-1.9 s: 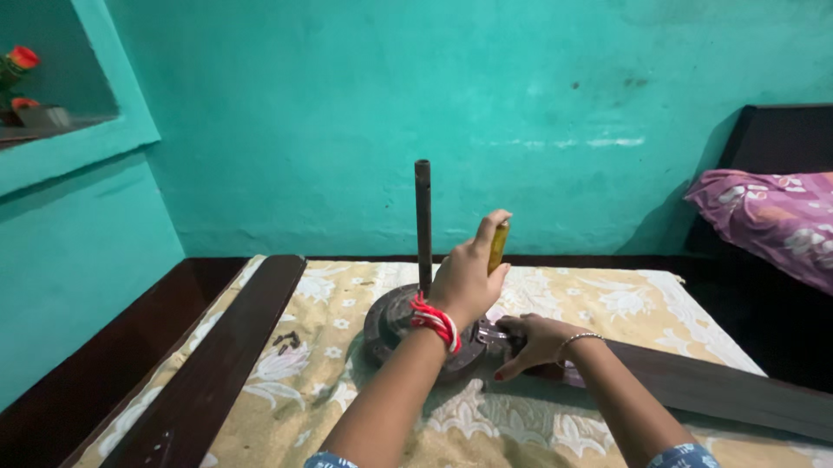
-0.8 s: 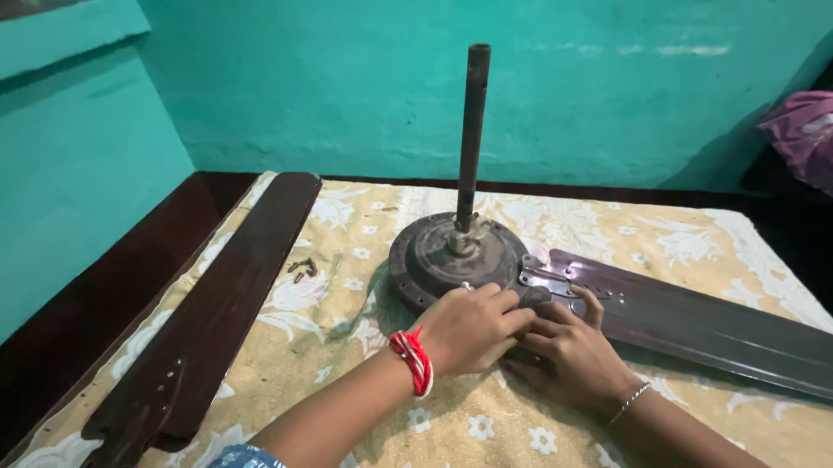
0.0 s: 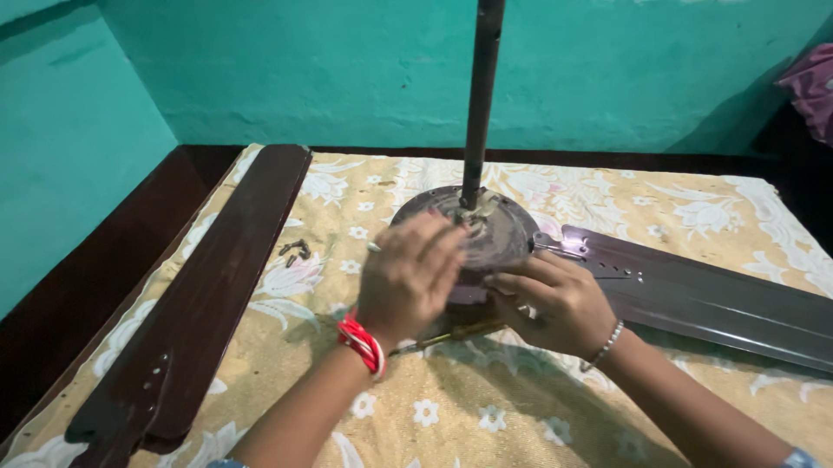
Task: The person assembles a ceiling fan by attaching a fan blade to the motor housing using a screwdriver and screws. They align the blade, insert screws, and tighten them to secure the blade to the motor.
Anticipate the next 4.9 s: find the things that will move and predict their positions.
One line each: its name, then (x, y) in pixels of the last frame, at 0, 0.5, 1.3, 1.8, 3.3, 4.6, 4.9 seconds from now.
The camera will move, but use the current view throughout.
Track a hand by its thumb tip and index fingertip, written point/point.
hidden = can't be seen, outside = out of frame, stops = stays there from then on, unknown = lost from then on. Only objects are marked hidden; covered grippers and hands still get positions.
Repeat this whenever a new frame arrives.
dark brown fan blade: (716, 302) (716, 302) (716, 302) (716, 302) (716, 302) (716, 302) (771, 328)
small dark screw: hidden (365, 272) (324, 223) (324, 227) hidden hidden hidden
left hand: (463, 256)/(460, 228) (342, 225)/(314, 180) (282, 249)/(268, 225) (270, 261)/(260, 225) (316, 246)/(306, 223) (578, 43)/(536, 2) (643, 191)/(610, 117)
right hand: (494, 297)/(492, 284) (370, 280)/(362, 269) (323, 224)/(315, 216) (321, 221)/(329, 219) (326, 231)/(344, 184) (649, 220)/(718, 151) (653, 266)/(701, 226)

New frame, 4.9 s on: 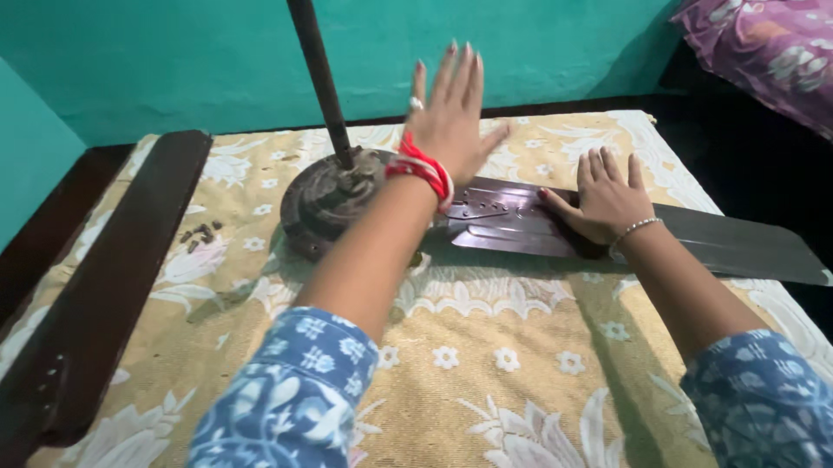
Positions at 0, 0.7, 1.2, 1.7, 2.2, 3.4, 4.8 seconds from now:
dark brown fan blade: (651, 237) (661, 222) (671, 213) (632, 181) (618, 166) outside (111, 243)
left hand: (510, 122)/(473, 54) (538, 187)/(503, 189) (575, 174)/(536, 181) (566, 160)/(518, 172) (534, 163)/(511, 185) outside/(201, 4) (109, 247)/(94, 275)
right hand: (546, 196)/(588, 153) (577, 196)/(590, 204) (590, 164)/(601, 194) (612, 156)/(673, 127) (603, 174)/(599, 175) outside (129, 250)/(152, 254)

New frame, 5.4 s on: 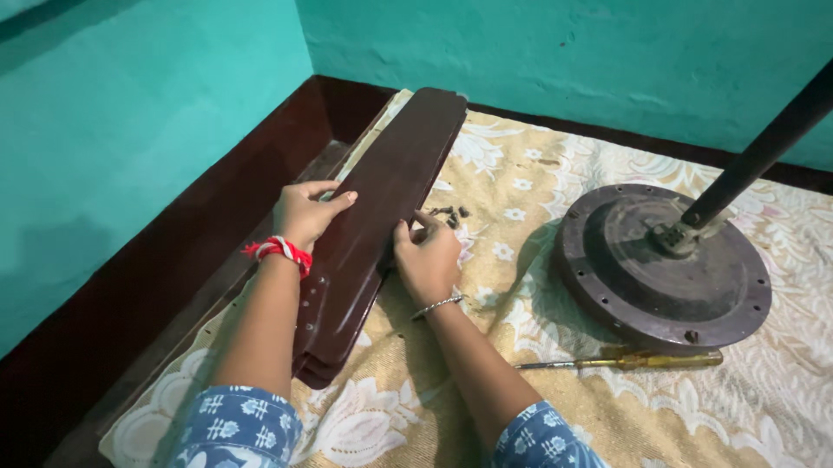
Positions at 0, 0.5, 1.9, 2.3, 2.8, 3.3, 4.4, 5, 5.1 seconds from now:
yellow-handled screwdriver: (620, 361) (620, 361) (620, 361) (620, 361) (620, 361) (620, 361) hidden hidden (671, 356)
dark brown fan blade: (383, 208) (382, 206) (378, 194) (365, 220) stops
left hand: (354, 197)/(337, 185) (353, 198)/(334, 200) (407, 202)/(390, 199) (507, 206)/(473, 161) (623, 187)/(599, 140) (621, 191)/(595, 168) (716, 364)/(707, 340) (765, 371)/(773, 370) (796, 365)/(819, 354)
right hand: (400, 223)/(415, 213) (403, 226)/(409, 226) (485, 217)/(485, 192) (606, 200)/(612, 156) (786, 292)/(813, 240) (731, 296)/(739, 246) (725, 275)/(722, 245) (719, 279)/(725, 248) (717, 278)/(722, 247)

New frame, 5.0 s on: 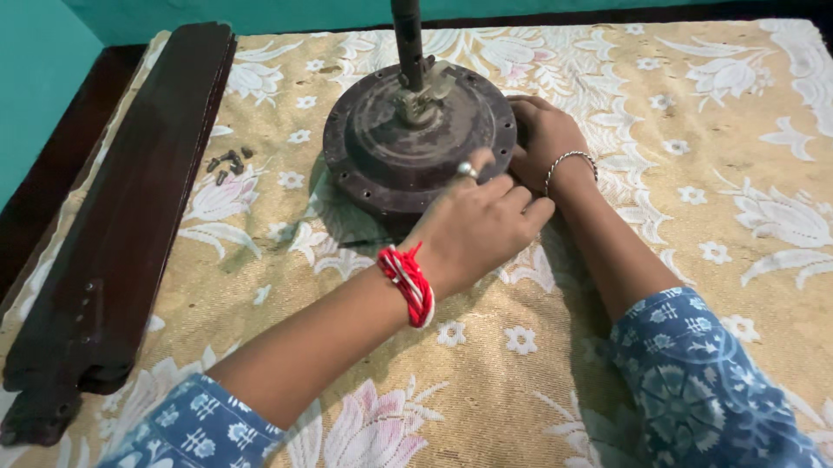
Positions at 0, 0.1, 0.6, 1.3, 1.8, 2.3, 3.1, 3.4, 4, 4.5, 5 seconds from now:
yellow-handled screwdriver: hidden (436, 231) outside (412, 20) (447, 66) (445, 74) (440, 95) (442, 101) (445, 95) stops
left hand: (519, 216)/(525, 212) (532, 201)/(547, 183) outside outside (494, 55)/outside (469, 70)/outside (460, 101)/outside (449, 114)/outside (468, 113)/outside (466, 106)/outside (464, 105)/outside
right hand: (505, 142)/(505, 110) (504, 142)/(503, 110) (497, 145)/(496, 114) (515, 138)/(506, 99) (520, 125)/(503, 96) (510, 120)/(504, 100) (483, 169)/(488, 168) (479, 193)/(499, 148) (493, 210)/(462, 186) (496, 230)/(453, 193) (499, 225)/(455, 191)

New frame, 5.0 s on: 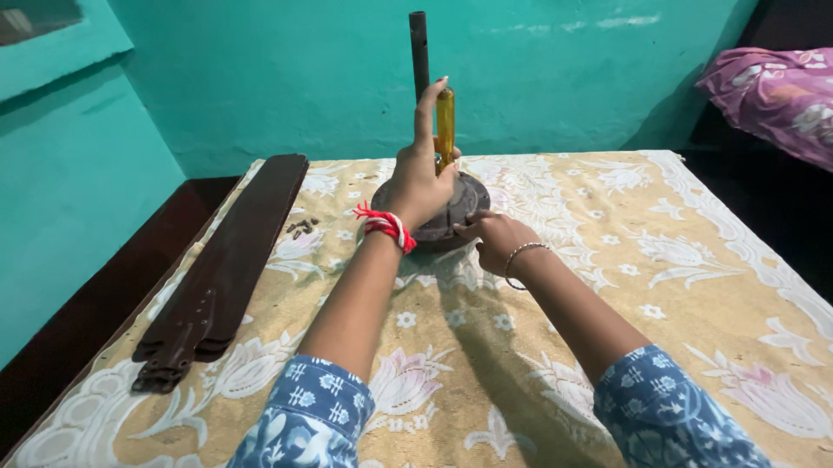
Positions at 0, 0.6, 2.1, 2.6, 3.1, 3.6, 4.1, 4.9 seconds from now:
yellow-handled screwdriver: (446, 161) (445, 161) (456, 160) (439, 163) (453, 157) (447, 158) (454, 157) (462, 130)
left hand: (455, 161)/(438, 83) (456, 164)/(439, 85) (473, 128)/(472, 80) (448, 122)/(427, 79) (465, 123)/(457, 75) (458, 120)/(446, 64) (467, 124)/(461, 64) (478, 121)/(471, 78)
right hand: (483, 246)/(454, 228) (483, 246)/(454, 225) (463, 245)/(459, 230) (465, 239)/(460, 228) (464, 239)/(459, 226) (464, 239)/(458, 226) (466, 240)/(458, 228) (470, 250)/(457, 226)

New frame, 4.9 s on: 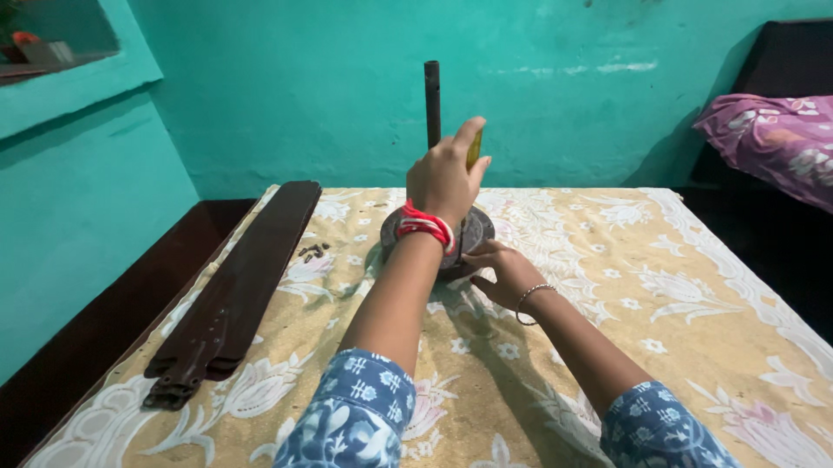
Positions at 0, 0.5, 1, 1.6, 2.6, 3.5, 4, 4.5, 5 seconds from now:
left hand: (485, 161)/(480, 123) (477, 162)/(471, 120) (489, 165)/(478, 123) (476, 152)/(467, 128) (473, 168)/(476, 113) (471, 171)/(467, 122) (469, 175)/(461, 130) (483, 170)/(478, 120) (468, 168)/(467, 118)
right hand: (475, 282)/(463, 259) (477, 284)/(464, 260) (476, 285)/(463, 260) (477, 286)/(462, 259) (495, 283)/(467, 259) (497, 287)/(464, 257) stops

